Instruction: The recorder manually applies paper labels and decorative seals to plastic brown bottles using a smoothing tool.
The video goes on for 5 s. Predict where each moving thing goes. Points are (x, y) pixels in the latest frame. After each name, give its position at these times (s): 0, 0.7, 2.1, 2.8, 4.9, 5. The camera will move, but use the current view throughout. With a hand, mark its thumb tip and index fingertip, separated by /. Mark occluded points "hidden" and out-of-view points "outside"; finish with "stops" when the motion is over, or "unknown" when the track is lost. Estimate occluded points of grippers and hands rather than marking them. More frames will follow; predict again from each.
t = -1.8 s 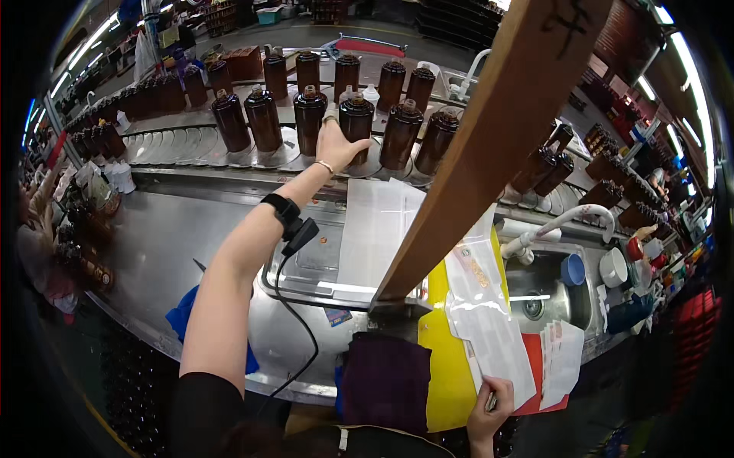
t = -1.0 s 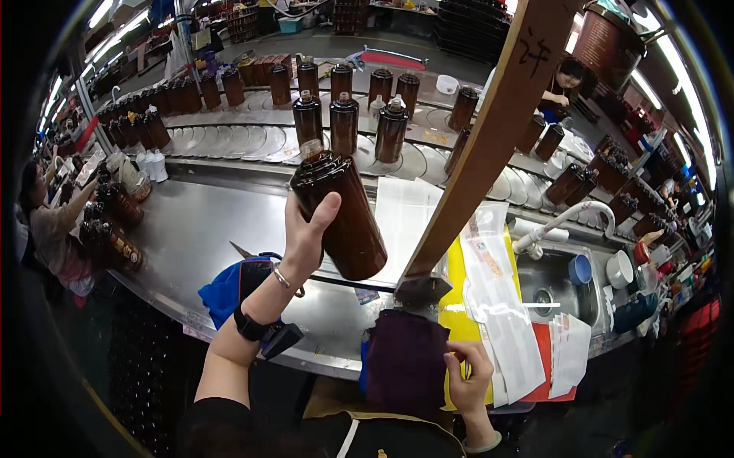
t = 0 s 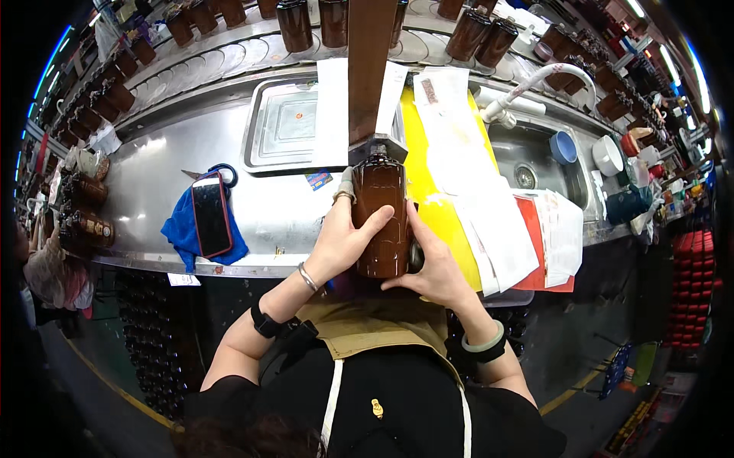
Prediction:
dark green smoothing tool: (415, 256) (449, 179) (528, 103) hidden (586, 261) (584, 260)
large white paper sheet: (336, 112) (351, 113) (472, 69) (570, 301) hidden hidden
left hand: (386, 210)/(358, 171) (324, 69)/(320, 64) (367, 261)/(340, 177) (371, 264)/(354, 201) (363, 264)/(372, 213) (363, 264)/(372, 213)
right hand: (382, 279)/(408, 198) (417, 180)/(416, 157) (507, 85)/(502, 78) (570, 308)/(572, 304) (576, 256)/(589, 255) (574, 257)/(586, 254)

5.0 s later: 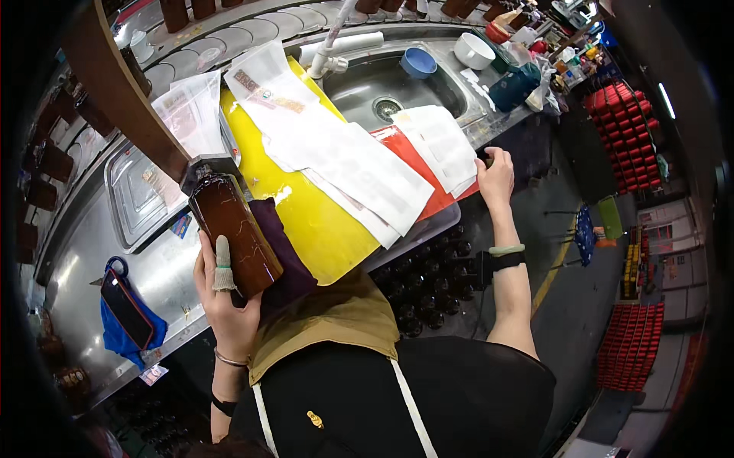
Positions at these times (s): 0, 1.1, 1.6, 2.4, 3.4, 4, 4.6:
brown bottle: (235, 235) (233, 236) (247, 226) (251, 229) (251, 227) (257, 228) (244, 223)
dark green smoothing tool: (489, 159) hidden hidden (362, 210) (306, 266) (310, 261) (291, 232)
small white paper sheet: (440, 147) (517, 155) hidden hidden hidden hidden hidden
gold-lettered bottle label: (164, 187) (164, 187) (164, 187) hidden (171, 205) (203, 207) (239, 235)
left hand: (252, 283)/(225, 236) (253, 285)/(224, 239) (268, 283)/(212, 240) (175, 197)/(171, 196) (159, 213)/(150, 191) (181, 230)/(167, 209) (280, 301)/(262, 274)
right hand: (476, 161)/(488, 153) (558, 166)/(560, 170) (469, 200)/(468, 198) (341, 203)/(337, 189) (281, 271)/(270, 242) (291, 278)/(283, 241) (221, 212)/(238, 179)

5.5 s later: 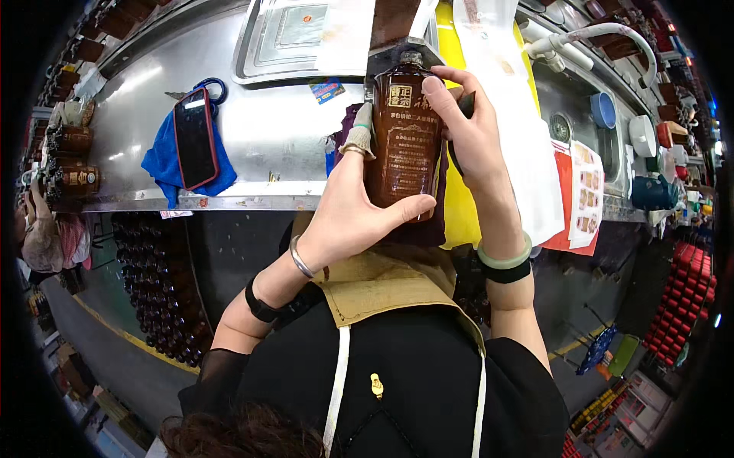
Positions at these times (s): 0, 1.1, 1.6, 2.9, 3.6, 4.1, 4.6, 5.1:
dark green smoothing tool: (463, 114) (468, 97) (470, 99) (470, 108) (466, 104) (465, 99) (467, 99) (466, 108)
left hand: (423, 200)/(374, 110) (419, 184)/(374, 117) (419, 186)/(371, 118) (401, 175)/(364, 120) (412, 188)/(368, 120) (414, 191)/(367, 121) (400, 179)/(364, 120) (355, 152)/(360, 121)

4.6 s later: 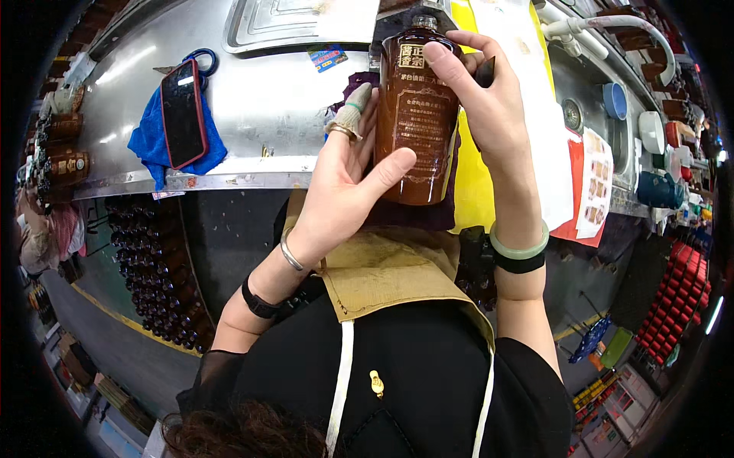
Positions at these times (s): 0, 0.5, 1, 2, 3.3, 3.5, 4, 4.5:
dark green smoothing tool: (485, 73) (483, 82) (483, 83) (487, 100) (484, 84) (484, 81) (481, 75) (483, 91)
left hand: (409, 156)/(369, 90) (359, 125)/(364, 91) (422, 176)/(374, 93) (395, 151)/(364, 91) (423, 174)/(372, 94) (423, 174)/(375, 93) (422, 174)/(375, 95) (405, 64)/(386, 38)
right hand: (422, 55)/(445, 41) (425, 56)/(446, 43) (427, 63)/(446, 40) (433, 79)/(451, 46) (425, 67)/(449, 46) (426, 63)/(448, 47) (421, 58)/(448, 47) (440, 59)/(447, 50)

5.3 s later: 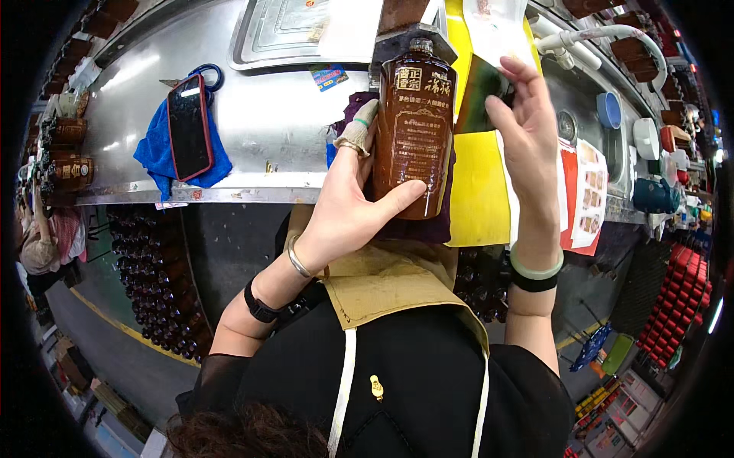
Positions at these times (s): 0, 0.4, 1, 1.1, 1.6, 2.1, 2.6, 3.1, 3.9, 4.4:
dark green smoothing tool: (482, 94) (450, 91) (421, 162) (455, 147) (508, 98) (487, 83) (495, 72) (448, 90) (396, 230) (413, 231)
gold-lettered bottle label: (419, 127) (419, 127) (419, 126) (418, 126) (416, 128) (416, 129) (419, 128) (415, 127) (436, 131) (430, 129)
left hand: (422, 189)/(372, 105) (412, 178)/(369, 104) (366, 149)/(391, 97) (399, 210)/(419, 128) (418, 154)/(429, 74) (419, 176)/(396, 99) (419, 159)/(384, 79) (382, 140)/(366, 87) (395, 199)/(370, 117) (396, 199)/(372, 124)
right hand: (488, 97)/(491, 58) (472, 104)/(444, 77) (463, 175)/(445, 163) (484, 155)/(481, 135) (523, 91)/(532, 69) (452, 76)/(472, 56) (476, 58)/(487, 37) (463, 80)/(467, 54) (433, 224)/(407, 215) (453, 222)/(432, 221)

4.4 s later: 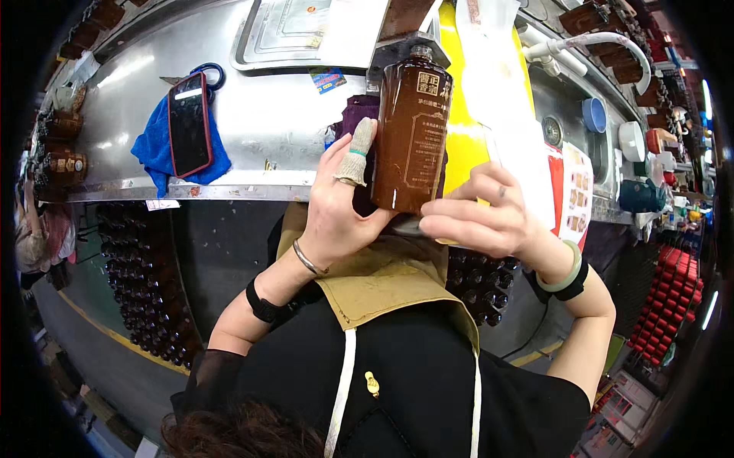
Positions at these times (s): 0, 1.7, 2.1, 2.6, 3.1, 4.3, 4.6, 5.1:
dark green smoothing tool: (411, 226) (461, 87) (442, 79) (382, 162) (392, 248) (388, 253) (432, 83) (537, 166)
gold-lettered bottle label: (425, 131) (404, 128) (418, 131) (419, 113) (401, 133) (408, 132) (403, 130) hidden
left hand: (391, 197)/(373, 125) (374, 193)/(372, 132) (382, 198)/(374, 136) (398, 197)/(363, 134) (369, 198)/(368, 144) (371, 200)/(365, 150) (371, 198)/(353, 132) (381, 197)/(371, 134)
right hand: (448, 218)/(429, 215) (467, 114)/(463, 97) (461, 119)/(449, 105) (414, 171)/(392, 159) (422, 220)/(405, 224) (418, 200)/(395, 194) (456, 117)/(446, 109) (507, 152)/(529, 149)

